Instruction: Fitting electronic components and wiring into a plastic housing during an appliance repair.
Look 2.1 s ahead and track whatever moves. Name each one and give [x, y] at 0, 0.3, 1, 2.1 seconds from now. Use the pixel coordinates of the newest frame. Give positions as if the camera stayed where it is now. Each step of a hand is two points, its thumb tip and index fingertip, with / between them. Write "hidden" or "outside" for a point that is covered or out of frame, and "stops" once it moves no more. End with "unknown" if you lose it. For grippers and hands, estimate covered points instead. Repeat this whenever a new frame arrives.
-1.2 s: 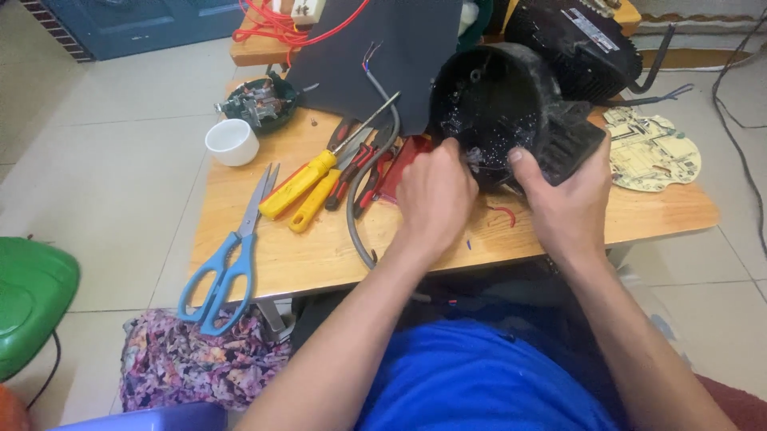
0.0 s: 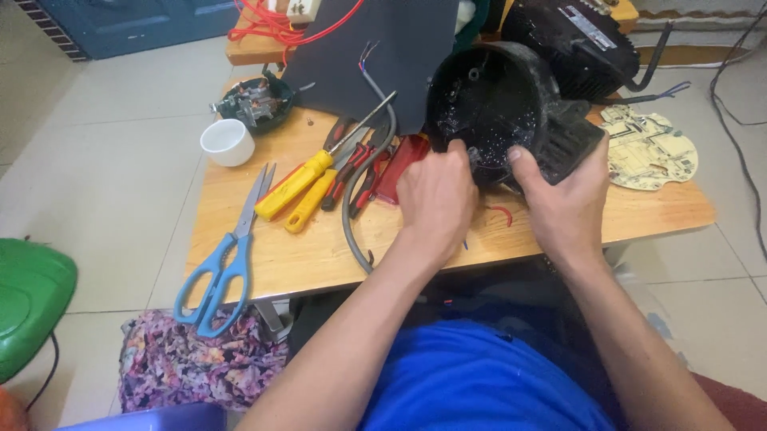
left hand: [454, 178]/[456, 160] [467, 170]/[468, 168] [450, 169]/[453, 168] [465, 177]/[469, 173]

